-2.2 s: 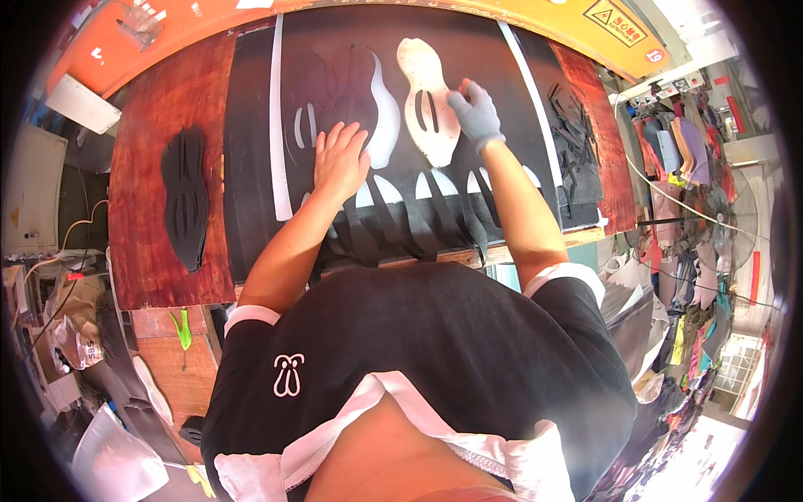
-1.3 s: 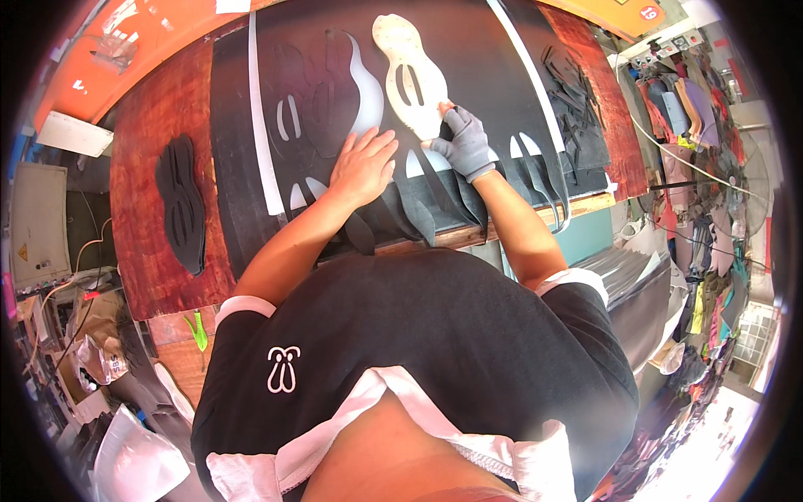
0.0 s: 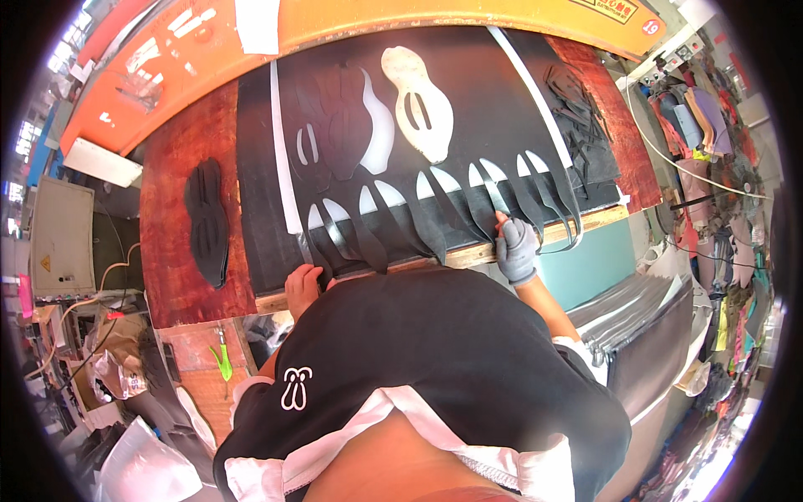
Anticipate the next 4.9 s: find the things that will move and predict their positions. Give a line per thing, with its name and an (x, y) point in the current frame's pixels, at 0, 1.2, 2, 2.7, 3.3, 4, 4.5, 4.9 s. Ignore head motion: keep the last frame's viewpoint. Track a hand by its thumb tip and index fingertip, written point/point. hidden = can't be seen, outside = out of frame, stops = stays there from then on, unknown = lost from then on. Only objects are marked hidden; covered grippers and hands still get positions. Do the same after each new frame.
cream sole-shaped cutting die: (417, 104) (417, 104) (417, 104) (417, 104) (486, 336) (509, 335) (524, 335) (535, 336)
red wooden sliding cutting board: (391, 161) (434, 215) (459, 193) (442, 304) (467, 350) stops
black slotted sole cutout: hidden hidden hidden hidden hidden hidden (502, 329) (460, 357)
left hand: (329, 277)/(318, 264) (307, 270)/(302, 277) (303, 255)/(294, 262) (387, 399)/(383, 407) (434, 410)/(427, 408) (485, 377)/(474, 362) (503, 354)/(498, 348) (451, 383)/(449, 382)
right hand: (503, 237)/(497, 215) (624, 157)/(615, 152) (557, 170)/(558, 176) (602, 296)/(599, 297) (463, 344)/(486, 304) (497, 336)/(500, 291) (519, 319)/(504, 305) (537, 313)/(522, 300)

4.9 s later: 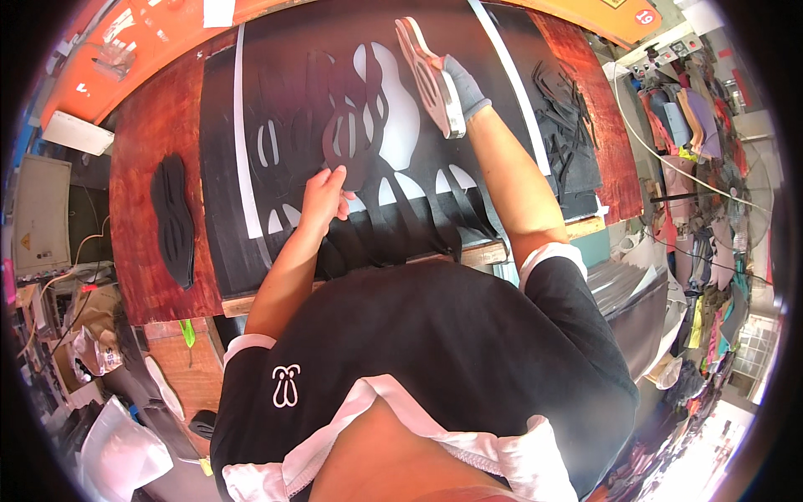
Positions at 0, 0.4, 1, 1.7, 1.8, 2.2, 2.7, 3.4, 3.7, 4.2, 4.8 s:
cream sole-shaped cutting die: (429, 78) (435, 90) (440, 92) (431, 85) (431, 85) (431, 85) (431, 85) (431, 85) (431, 85) (431, 85) (443, 166)
red wooden sliding cutting board: (374, 151) (374, 151) (374, 151) (383, 149) (386, 149) (394, 161) (396, 190) (408, 214) (410, 217) (434, 299) (458, 367)
black slotted sole cutout: (351, 123) (354, 121) (352, 122) (433, 392) stops
left hand: (341, 167)/(343, 181) (344, 165)/(345, 179) (346, 163)/(348, 185) (292, 269)/(280, 262) (291, 273)/(275, 266) (279, 265)/(270, 267) (266, 254)/(262, 261) (256, 247)/(252, 257) (263, 256)/(259, 265) (327, 373)/(325, 379) (394, 413)/(388, 413)
right hand: (431, 61)/(416, 56) (424, 105)/(440, 76) (439, 91)/(455, 73) (518, 221)/(523, 215) (520, 221)/(521, 217) (513, 217)/(515, 212) (615, 131)/(602, 123) (536, 184)/(535, 185) (540, 190)/(536, 187) (561, 289)/(561, 291) (474, 318)/(502, 276)

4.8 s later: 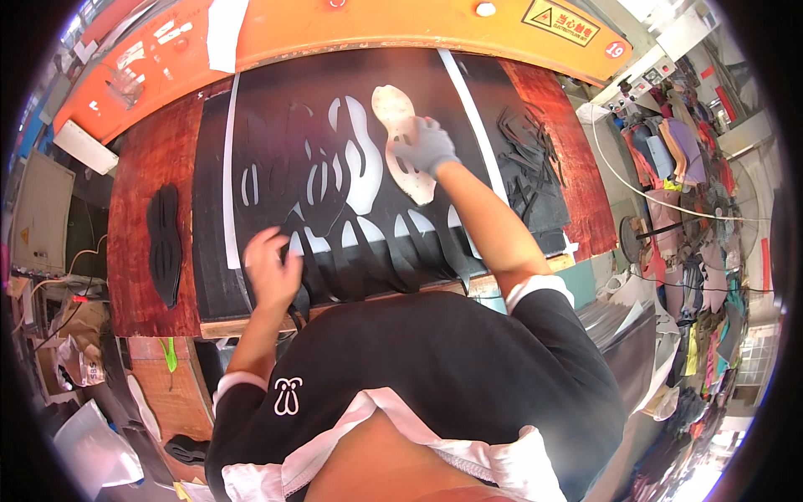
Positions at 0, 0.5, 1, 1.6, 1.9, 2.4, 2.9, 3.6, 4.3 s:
cream sole-shaped cutting die: (403, 142) (423, 146) (420, 146) (452, 140) (447, 148) (454, 153) (450, 146) (459, 148) (464, 143)
red wooden sliding cutting board: (361, 195) (361, 195) (361, 195) (361, 195) (361, 195) (361, 195) (361, 195) (361, 195) (387, 212)
black slotted sole cutout: hidden hidden (421, 149) (404, 162) (403, 162) (403, 162) (408, 164) stops
left hand: (291, 254)/(283, 240) (400, 218)/(397, 185) (436, 166)/(438, 179) (395, 184)/(395, 197) (396, 185)/(398, 203) (397, 187)/(399, 208) (408, 211)/(396, 228) (412, 210)/(399, 228) (320, 316)/(312, 316)
right hand: (390, 149)/(418, 121) (409, 136)/(416, 129) (420, 128)/(417, 125) (449, 121)/(446, 120) (443, 155)/(456, 134) (472, 140)/(487, 131) (443, 156)/(467, 134) (450, 159)/(472, 138) (526, 263)/(528, 262)

